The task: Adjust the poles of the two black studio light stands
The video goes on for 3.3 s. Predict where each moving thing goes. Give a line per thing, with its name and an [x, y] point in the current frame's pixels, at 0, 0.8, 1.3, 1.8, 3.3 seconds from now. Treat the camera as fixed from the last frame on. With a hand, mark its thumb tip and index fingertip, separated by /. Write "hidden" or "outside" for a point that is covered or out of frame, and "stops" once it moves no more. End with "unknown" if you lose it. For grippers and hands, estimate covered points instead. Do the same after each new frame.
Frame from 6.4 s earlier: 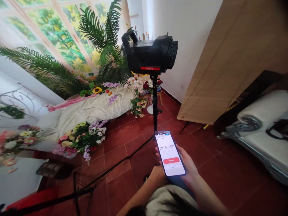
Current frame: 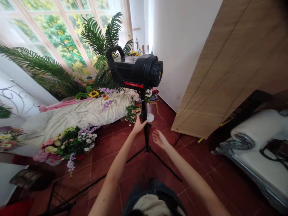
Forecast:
black ZHEYU studio light on telescopic stand: [136, 71] [136, 71] [136, 71] [136, 71] [131, 20]
right hand: [156, 131]/[154, 133] [148, 124]/[149, 128] [149, 125]/[151, 125] [141, 116]/[142, 113] [138, 101]/[142, 95]

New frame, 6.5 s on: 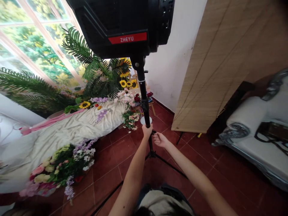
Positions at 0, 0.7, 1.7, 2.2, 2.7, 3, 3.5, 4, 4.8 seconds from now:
black ZHEYU studio light on telescopic stand: [125, 25] [125, 26] [126, 32] [127, 35] [127, 35] hidden hidden hidden hidden
right hand: [154, 131]/[155, 136] [155, 130]/[155, 136] [154, 132]/[154, 134] [155, 130]/[155, 136] [151, 139]/[149, 146] [76, 215]/outside outside outside outside

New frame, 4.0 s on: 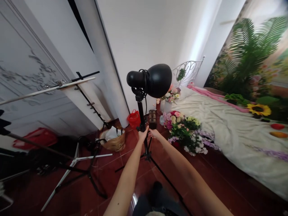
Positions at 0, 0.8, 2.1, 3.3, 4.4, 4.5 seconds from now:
black dome lamp on telescopic stand: [152, 80] [153, 81] [146, 74] [146, 31] [144, 29] [145, 29]
right hand: [149, 128]/[148, 133] [148, 132]/[148, 129] [140, 129]/[140, 124] [142, 122]/[144, 113] [149, 128]/[148, 132] [148, 127]/[149, 133]

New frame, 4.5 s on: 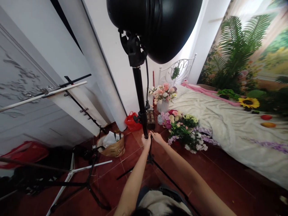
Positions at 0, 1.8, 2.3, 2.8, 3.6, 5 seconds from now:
black dome lamp on telescopic stand: [155, 21] [169, 28] hidden hidden hidden hidden
left hand: [150, 133]/[149, 135] [151, 134]/[150, 136] [152, 156]/[150, 153] outside unknown

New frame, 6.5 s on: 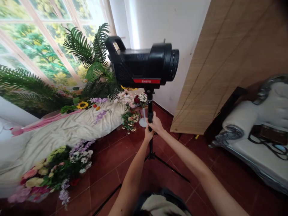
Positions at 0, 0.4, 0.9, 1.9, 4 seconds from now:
black ZHEYU studio light on telescopic stand: [144, 65] [144, 82] [144, 79] [142, 80] [140, 84]
right hand: [148, 120]/[150, 116] [148, 125]/[151, 121] [155, 132]/[157, 126] [157, 132]/[156, 137] [156, 139]/[153, 141]

